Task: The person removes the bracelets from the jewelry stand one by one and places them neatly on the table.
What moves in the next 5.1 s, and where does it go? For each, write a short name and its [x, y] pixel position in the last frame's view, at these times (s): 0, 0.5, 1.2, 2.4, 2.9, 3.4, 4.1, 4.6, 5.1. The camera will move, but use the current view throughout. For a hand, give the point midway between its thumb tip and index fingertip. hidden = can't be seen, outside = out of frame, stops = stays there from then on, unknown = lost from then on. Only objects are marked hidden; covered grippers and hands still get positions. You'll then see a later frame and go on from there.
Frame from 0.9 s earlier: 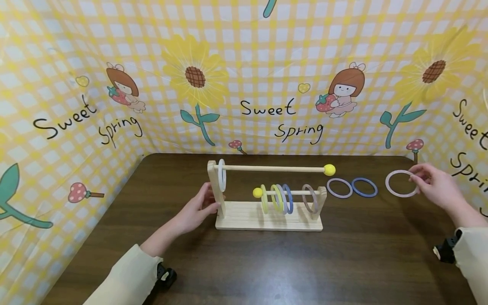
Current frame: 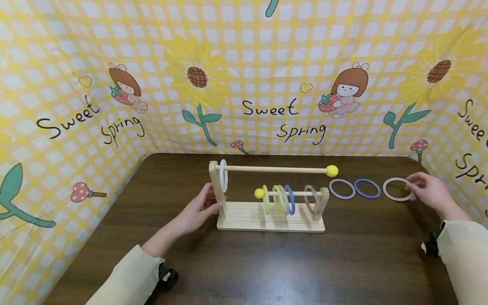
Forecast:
right hand: [396, 182] [395, 186] [390, 186] [380, 157] [353, 157] [301, 169] [238, 188] [219, 186] [213, 186]

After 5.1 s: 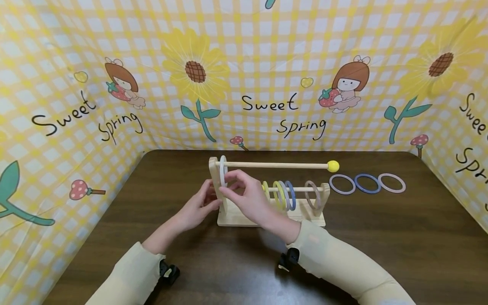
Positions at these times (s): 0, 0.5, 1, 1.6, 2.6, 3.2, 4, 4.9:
white bracelet: [223, 171] [225, 169] [232, 167] [247, 169] [276, 167] [300, 166] [329, 165] [369, 158]
right hand: [213, 183] [214, 181] [222, 180] [236, 181] [266, 180] [289, 179] [319, 178] [366, 167]

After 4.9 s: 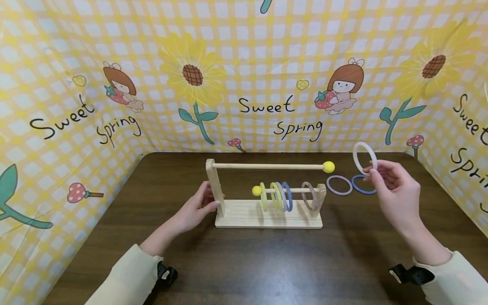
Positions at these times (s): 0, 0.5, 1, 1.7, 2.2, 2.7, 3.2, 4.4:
white bracelet: [364, 158] [372, 162] [373, 164] [369, 168] [364, 180] [352, 195] [350, 203] [346, 210]
right hand: [361, 167] [376, 161] [376, 160] [371, 164] [364, 174] [348, 187] [345, 194] [340, 201]

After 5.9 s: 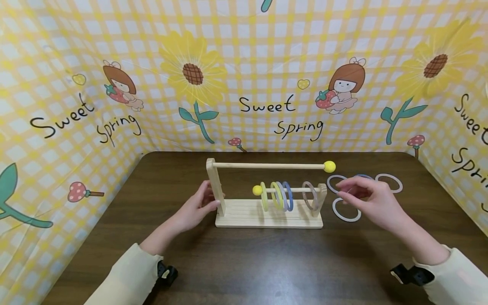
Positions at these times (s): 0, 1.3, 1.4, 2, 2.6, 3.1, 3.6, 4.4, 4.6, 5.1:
yellow bracelet: [264, 197] [264, 197] [264, 197] [264, 197] [264, 196] [262, 195] [257, 194] [261, 201] [266, 201] [288, 200]
right hand: [329, 191] [265, 204] [265, 204] [261, 205] [258, 203] [258, 201] [255, 199] [264, 202] [270, 201] [293, 198]

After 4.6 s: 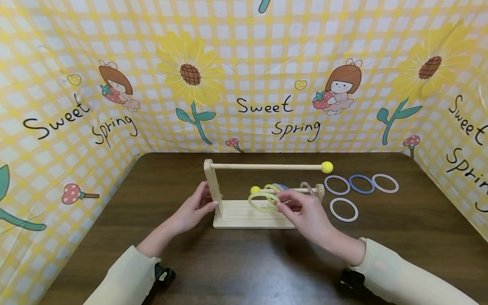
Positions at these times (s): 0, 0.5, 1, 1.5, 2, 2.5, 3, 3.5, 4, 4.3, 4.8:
yellow bracelet: [264, 202] [286, 200] [311, 198] [334, 192] [357, 188] [370, 187] [378, 195] [378, 201] [374, 203] [373, 205] [371, 208]
right hand: [268, 202] [291, 198] [316, 193] [339, 188] [360, 181] [372, 180] [376, 185] [373, 191] [368, 193] [365, 195] [361, 198]

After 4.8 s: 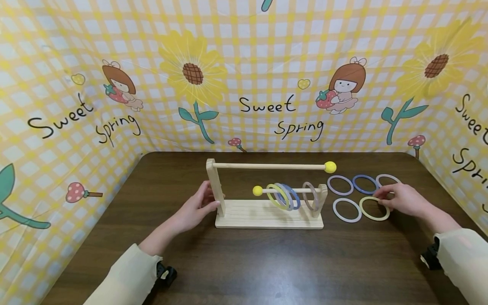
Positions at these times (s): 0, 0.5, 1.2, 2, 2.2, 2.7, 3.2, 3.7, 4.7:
right hand: [365, 199] [366, 198] [368, 187] [333, 194] [321, 196] [294, 200] [278, 200] [275, 199] [271, 204]

